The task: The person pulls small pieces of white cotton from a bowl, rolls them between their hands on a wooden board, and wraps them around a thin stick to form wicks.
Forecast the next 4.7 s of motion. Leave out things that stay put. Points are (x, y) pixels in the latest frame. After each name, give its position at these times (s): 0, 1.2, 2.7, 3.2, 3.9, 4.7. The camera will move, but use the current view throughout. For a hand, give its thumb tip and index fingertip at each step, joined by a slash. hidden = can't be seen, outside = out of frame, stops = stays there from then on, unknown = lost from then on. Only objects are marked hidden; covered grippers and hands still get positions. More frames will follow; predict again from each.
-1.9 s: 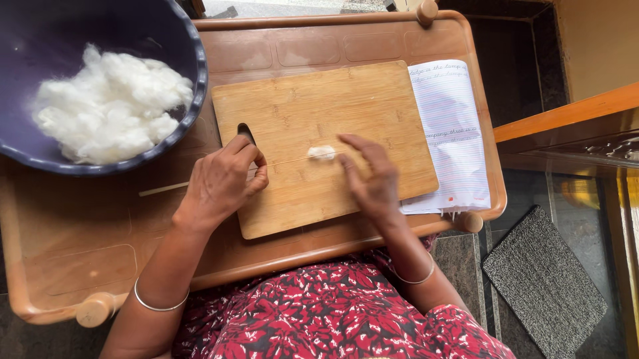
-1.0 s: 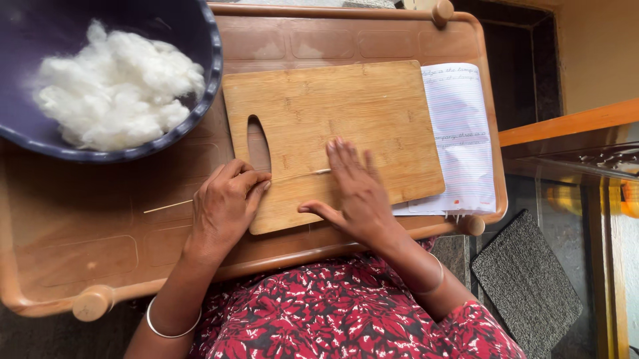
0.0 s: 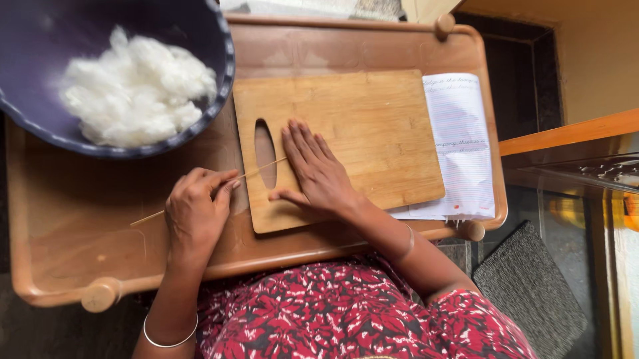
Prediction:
thin wooden stick: (228, 182) (222, 183) (228, 194) (221, 189) (228, 195) (334, 230)
small white cotton piece: hidden (295, 148) (299, 165) (298, 165) (297, 165) (427, 246)
left hand: (234, 182)/(232, 173) (221, 188)/(220, 180) (224, 201)/(222, 191) (221, 193)/(220, 183) (227, 201)/(228, 191) (330, 231)/(339, 224)
right hand: (271, 197)/(288, 129) (277, 186)/(294, 122) (286, 225)/(306, 154) (264, 215)/(284, 142) (284, 225)/(305, 156) (433, 253)/(438, 246)

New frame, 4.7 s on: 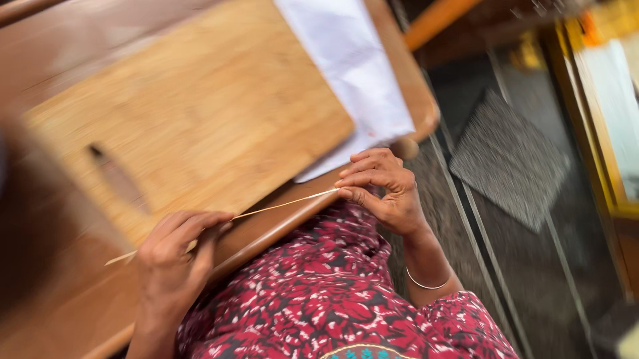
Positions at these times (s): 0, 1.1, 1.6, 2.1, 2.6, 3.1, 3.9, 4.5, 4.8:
thin wooden stick: (230, 219) (169, 203) (173, 186) stops
left hand: (217, 226)/(222, 216) (173, 208)/(168, 200) outside outside outside outside outside outside outside
right hand: (343, 194)/(344, 186) (414, 155)/(420, 153) (277, 165)/(274, 154) outside outside (81, 327)/(29, 324) outside/(33, 346) outside outside

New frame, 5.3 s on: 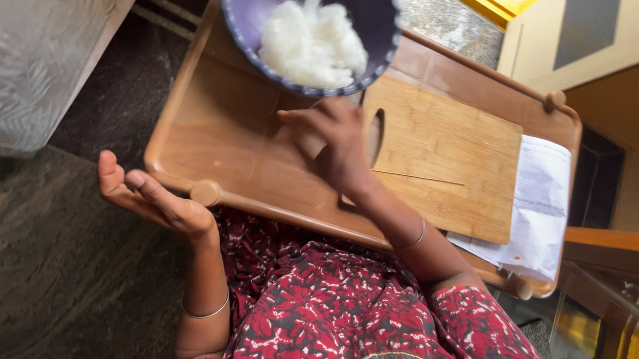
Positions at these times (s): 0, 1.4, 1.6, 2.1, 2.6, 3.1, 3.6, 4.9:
small white cotton piece: hidden hidden (349, 52) (432, 66) (454, 172) (475, 196) (462, 196) (457, 192)
left hand: (132, 180)/(109, 158) (331, 85)/(320, 78) (338, 81)/(322, 77) (347, 86)/(334, 63) (461, 180)/(471, 162) (489, 204)/(487, 193) (471, 200)/(464, 195) (462, 193)/(452, 186)
right hand: (291, 138)/(286, 113) (340, 77)/(346, 45) (349, 59)/(357, 51) (438, 71)/(460, 52) (467, 175)/(477, 157) (485, 203)/(483, 190) (484, 205)/(476, 198) (485, 197)/(497, 177)

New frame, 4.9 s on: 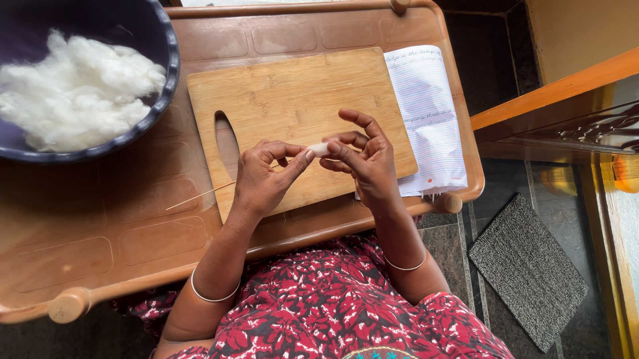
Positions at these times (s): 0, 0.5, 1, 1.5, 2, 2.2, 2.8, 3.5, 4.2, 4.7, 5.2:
thin wooden stick: (253, 176) (253, 176) (255, 171) (229, 161) (233, 169) (234, 175) (238, 198) (231, 197) (227, 194) (238, 209) (234, 181)
small white cotton piece: (319, 150) (308, 140) (303, 129) (297, 134) (305, 144) (307, 147) (313, 171) (302, 168) (301, 161) (300, 157) (298, 153)
left hand: (312, 155)/(306, 151) (295, 147)/(290, 144) (258, 172)/(251, 170) (236, 155)/(227, 155) (237, 167)/(232, 165) (237, 170)/(234, 166) (236, 202)/(236, 196) (221, 198)/(220, 189) (216, 201)/(217, 189) (222, 216)/(224, 204) (213, 190)/(212, 181)
right hand: (334, 146)/(343, 114) (324, 133)/(332, 108) (337, 114)/(349, 99) (300, 151)/(310, 119) (283, 204)/(300, 139) (292, 206)/(312, 152) (297, 234)/(309, 172) (289, 234)/(302, 169) (302, 214)/(315, 156) (292, 247)/(307, 180) (282, 209)/(305, 138)

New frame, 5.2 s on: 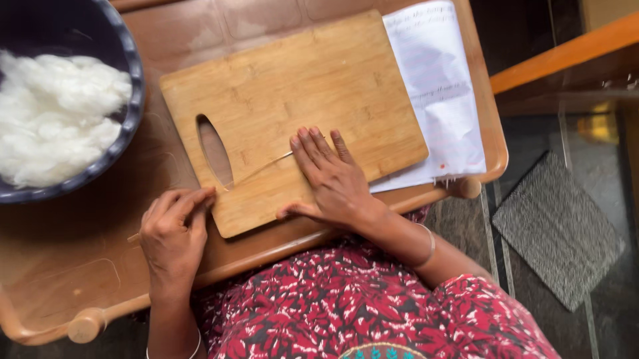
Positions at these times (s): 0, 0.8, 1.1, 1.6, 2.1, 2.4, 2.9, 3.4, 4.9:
thin wooden stick: (228, 189) (239, 211) (228, 193) (229, 205) (233, 211) (220, 201) (229, 213) (236, 214) (282, 176)
small white cotton piece: (295, 151) (298, 154) (299, 155) (308, 169) (302, 167) (298, 166) (301, 181) (322, 187) hidden
left hand: (207, 201)/(205, 193) (220, 220)/(217, 209) (205, 205)/(204, 194) (218, 215)/(214, 205) (217, 219)/(214, 208) (213, 210)/(212, 199) (234, 216)/(233, 206) (248, 216)/(250, 205) outside/(426, 353)
right hand: (281, 214)/(299, 136) (290, 250)/(304, 170) (277, 192)/(300, 118) (305, 229)/(318, 156) (293, 252)/(301, 176) (287, 218)/(304, 140) (298, 241)/(311, 166) (337, 216)/(339, 179) (464, 206)/(476, 215)

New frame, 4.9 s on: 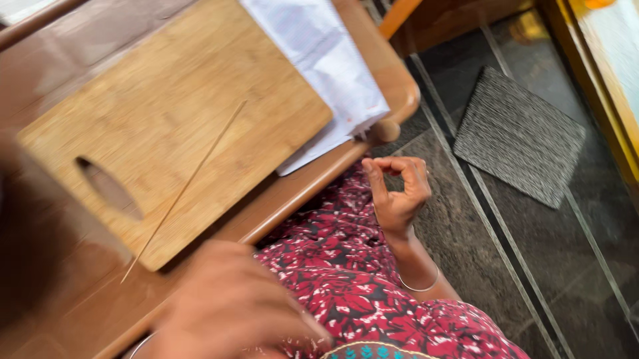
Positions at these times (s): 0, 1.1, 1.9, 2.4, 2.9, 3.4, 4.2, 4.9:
small white cotton piece: hidden hidden hidden outside outside (80, 78) (191, 155) outside
left hand: (286, 358)/(297, 333) outside outside outside outside outside (8, 172)/outside outside
right hand: (365, 161)/(379, 166) (129, 193)/(114, 174) outside outside outside (84, 84)/(84, 82) (197, 148)/(197, 148) outside

